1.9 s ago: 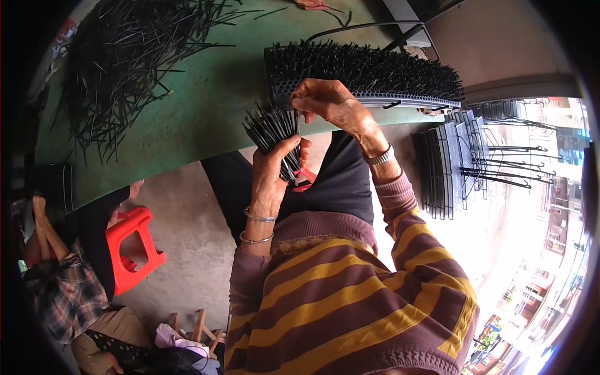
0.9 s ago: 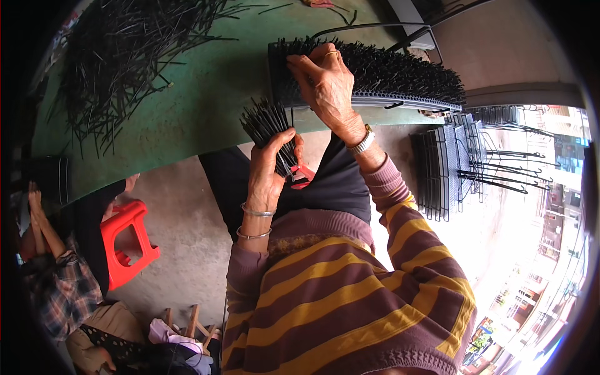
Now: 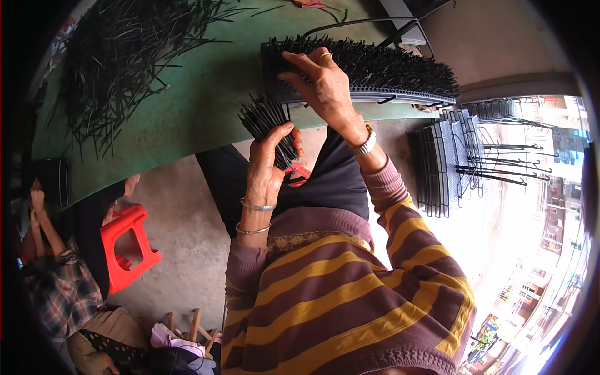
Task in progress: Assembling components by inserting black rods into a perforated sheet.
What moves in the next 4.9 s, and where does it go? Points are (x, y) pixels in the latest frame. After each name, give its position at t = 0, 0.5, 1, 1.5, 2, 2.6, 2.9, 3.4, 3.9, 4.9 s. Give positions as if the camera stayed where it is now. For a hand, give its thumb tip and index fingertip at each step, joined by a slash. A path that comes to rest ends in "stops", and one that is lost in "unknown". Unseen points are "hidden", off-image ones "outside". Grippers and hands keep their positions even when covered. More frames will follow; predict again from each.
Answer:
right hand: (291, 71)/(289, 59) (315, 64)/(319, 60) (301, 57)/(304, 55) (299, 53)/(299, 48) (292, 53)/(294, 49) (292, 102)/(289, 100) (298, 99)/(294, 98) (310, 88)/(309, 87) (319, 53)/(318, 48) (299, 71)/(296, 64)

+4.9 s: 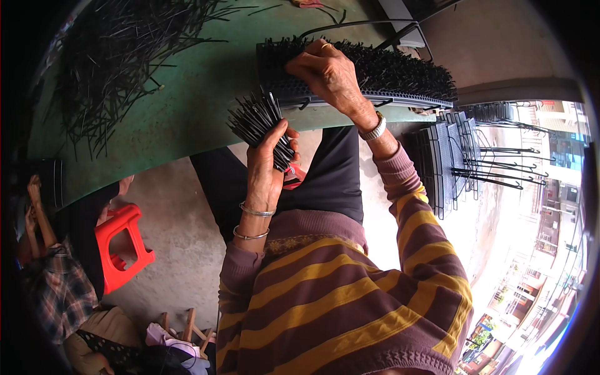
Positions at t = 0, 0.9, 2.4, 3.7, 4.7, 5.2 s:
bundle of black rods: (262, 127) (269, 127) (275, 134) (268, 134) (249, 132) (248, 132)
left hand: (281, 121)/(286, 129) (293, 127)/(296, 128) (296, 129)/(298, 133) (293, 130)/(295, 137) (268, 121)/(272, 129) (267, 123)/(271, 132)
right hand: (296, 72)/(293, 65) (295, 111)/(290, 107) (313, 100)/(310, 98) (301, 99)/(301, 96) (302, 59)/(301, 55) (284, 70)/(277, 66)

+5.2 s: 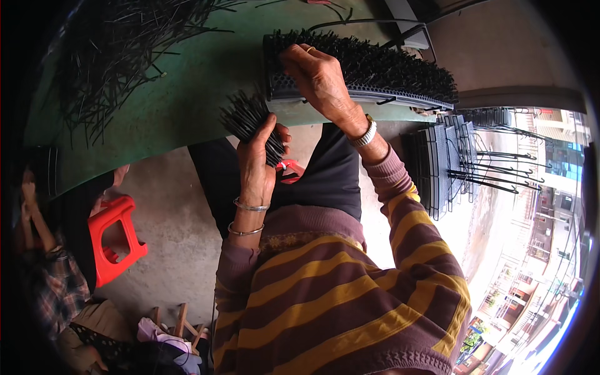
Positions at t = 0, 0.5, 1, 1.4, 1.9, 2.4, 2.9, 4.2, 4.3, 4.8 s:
bundle of black rods: (251, 123) (253, 122) (259, 125) (257, 122) (263, 124) (265, 121) (266, 129) (264, 124) stops
thin black rod: hidden hidden hidden hidden hidden (300, 125) (298, 106) hidden hidden hidden
left hand: (271, 115)/(274, 124) (274, 115)/(276, 123) (283, 118)/(287, 129) (281, 118)/(283, 124) (288, 118)/(290, 121) (290, 118)/(291, 120) (292, 126)/(293, 129) (288, 120)/(293, 126) (288, 119)/(294, 125) (291, 118)/(292, 120)
right hand: (292, 63)/(285, 58) (298, 58)/(292, 47) (297, 60)/(297, 53) (298, 63)/(295, 55) (288, 108)/(284, 104) (296, 99)/(288, 97) (309, 83)/(306, 82) (303, 57)/(301, 51) (299, 59)/(296, 53) (292, 100)/(289, 91)

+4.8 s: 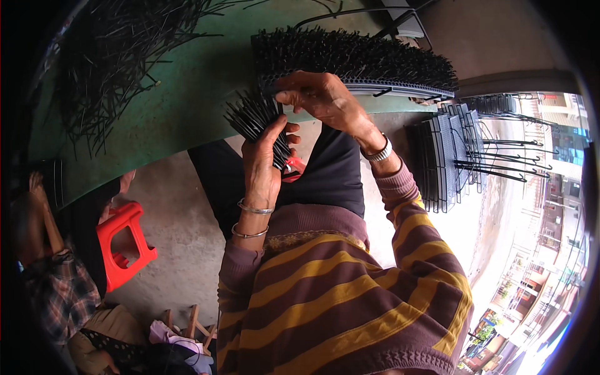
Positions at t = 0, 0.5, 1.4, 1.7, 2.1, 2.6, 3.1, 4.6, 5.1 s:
left hand: (283, 116)/(285, 118) (290, 117)/(295, 118) (280, 118)/(284, 117) (280, 119)/(286, 122) (284, 119)/(291, 126) (282, 119)/(290, 127) (280, 118)/(286, 125) (284, 121)/(290, 129) (285, 121)/(290, 129)
right hand: (282, 98)/(279, 89) (289, 97)/(289, 97) (329, 55)/(333, 55) (323, 47)/(322, 45) (318, 52)/(312, 49) (317, 50)/(316, 49) (312, 51)/(309, 49) (308, 53)/(308, 48) (311, 57)/(309, 50)

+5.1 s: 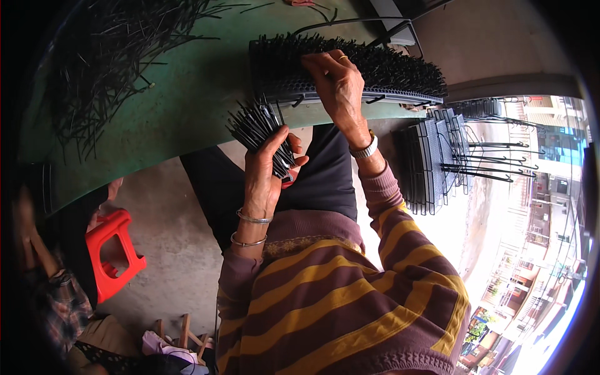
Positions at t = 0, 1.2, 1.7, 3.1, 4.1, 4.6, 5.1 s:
right hand: (310, 64)/(308, 57) (308, 60)/(305, 56) (306, 62)/(301, 55) (310, 62)/(308, 60) (334, 63)/(334, 58) (329, 65)/(328, 59) (314, 77)/(314, 67)

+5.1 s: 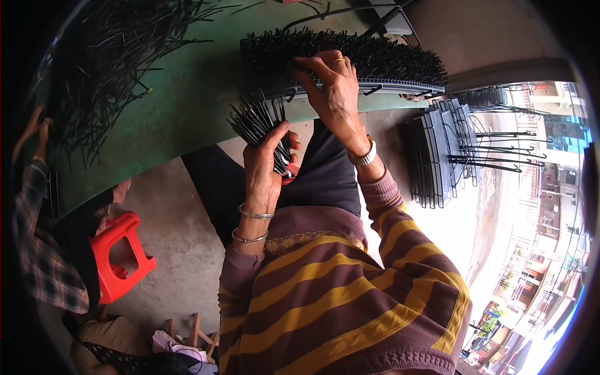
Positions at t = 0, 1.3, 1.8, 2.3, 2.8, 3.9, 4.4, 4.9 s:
bundle of black rods: (262, 128) (256, 131) (243, 134) (241, 132) (249, 131) (246, 132) stops
left hand: (284, 122)/(287, 132) (280, 122)/(284, 125) (263, 125)/(268, 132) (260, 123)/(265, 131) (270, 121)/(276, 124) (267, 122)/(271, 129) (264, 122)/(270, 131) (265, 122)/(272, 134)
right hand: (303, 71)/(303, 60) (314, 90)/(314, 91) (289, 57)/(288, 53) (265, 66)/(259, 60) (267, 107)/(264, 102) (292, 54)/(289, 52) (281, 56)/(279, 54) (281, 58)/(282, 54)

